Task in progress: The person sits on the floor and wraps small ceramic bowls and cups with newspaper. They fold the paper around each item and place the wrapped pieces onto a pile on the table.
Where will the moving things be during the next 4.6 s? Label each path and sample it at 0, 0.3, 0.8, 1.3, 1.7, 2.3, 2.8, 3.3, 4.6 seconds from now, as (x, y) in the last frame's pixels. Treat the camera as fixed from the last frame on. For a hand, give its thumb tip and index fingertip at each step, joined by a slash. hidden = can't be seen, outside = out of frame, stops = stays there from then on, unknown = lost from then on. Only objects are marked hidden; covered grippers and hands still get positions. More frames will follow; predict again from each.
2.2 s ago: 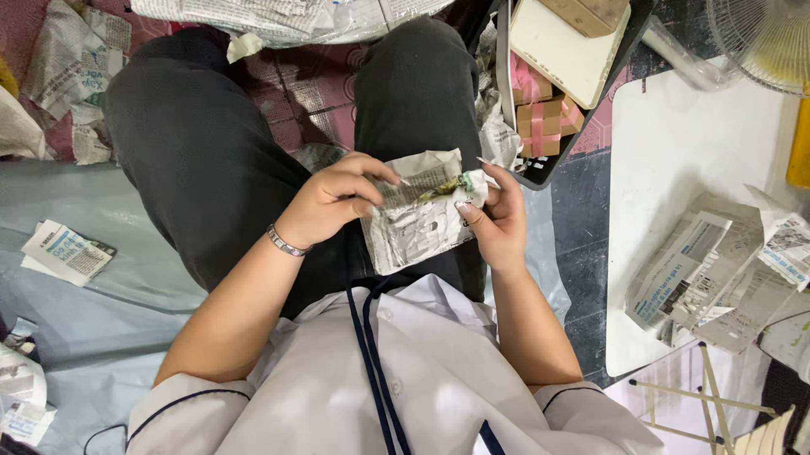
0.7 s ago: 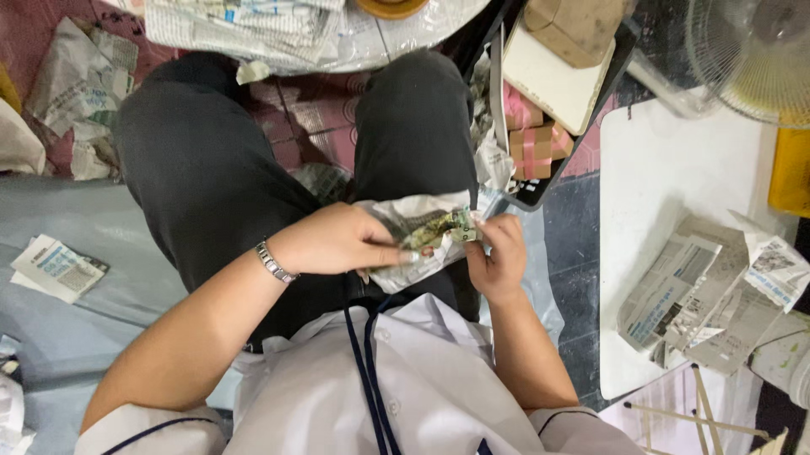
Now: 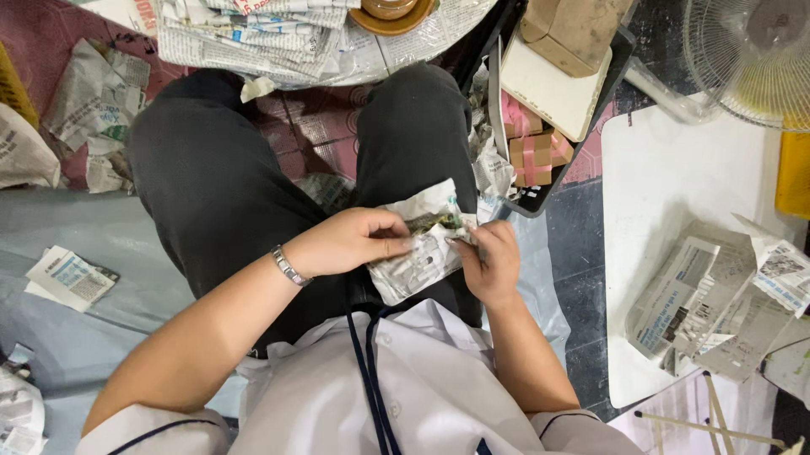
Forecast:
folded newspaper sheet: (420, 240) (418, 241) (419, 247) (411, 253) (408, 249) (416, 243) (413, 240) (414, 240) (400, 213)
left hand: (409, 247)/(407, 251) (411, 245)/(407, 248) (401, 249)/(394, 236) (370, 252)/(387, 231) (377, 238)/(396, 219) (370, 239)/(371, 234) (368, 219)/(360, 216) (378, 223)/(347, 222) (391, 251)/(398, 243)
right hand: (456, 242)/(472, 228) (456, 242)/(471, 226) (455, 242)/(469, 229) (456, 248)/(458, 236) (451, 244)/(455, 227) (461, 234)/(475, 209) (458, 230)/(473, 199) (463, 228)/(471, 220) (416, 272)/(412, 237)

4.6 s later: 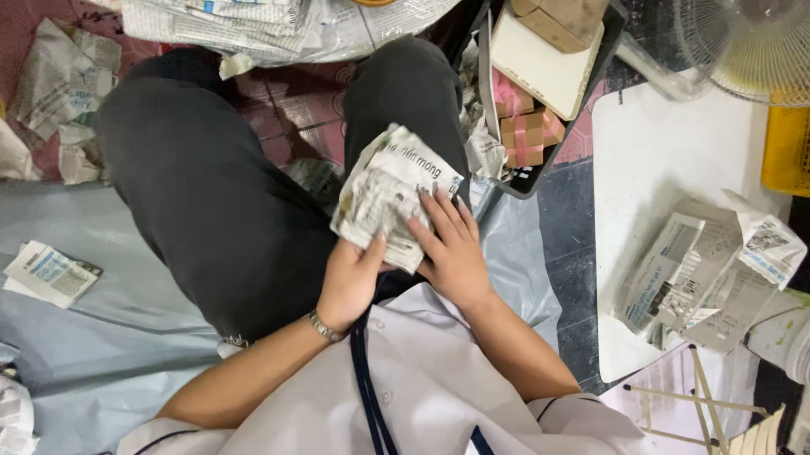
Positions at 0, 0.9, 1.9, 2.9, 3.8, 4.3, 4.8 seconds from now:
folded newspaper sheet: (395, 196) (413, 195) (410, 207) outside outside outside outside
left hand: (386, 236)/(393, 227) (385, 204)/(384, 194) (384, 211)/(379, 203) outside outside outside outside
right hand: (412, 257)/(407, 221) (444, 202)/(452, 210) (456, 179)/(480, 149) outside outside (258, 11)/outside outside

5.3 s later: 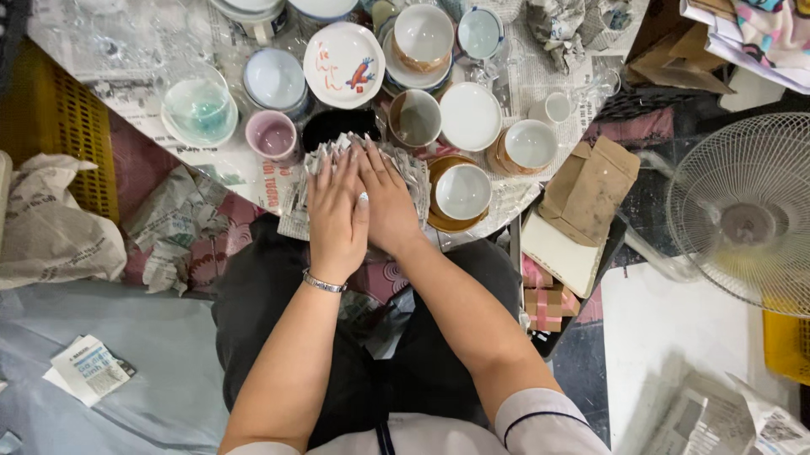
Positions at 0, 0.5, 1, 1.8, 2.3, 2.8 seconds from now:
small crumpled newspaper wad: (564, 49) (564, 49) (564, 49) (564, 56) (542, 128) (383, 216)
left hand: (364, 193)/(352, 155) (374, 210)/(362, 176) (376, 210)/(366, 181) (381, 207)/(379, 185) (392, 230)/(385, 200) (381, 230)/(365, 185)
right hand: (354, 196)/(350, 155) (377, 211)/(378, 168) (585, 63)/(633, 21) (553, 89)/(593, 20) (515, 135)/(612, 102) (392, 242)/(410, 208)

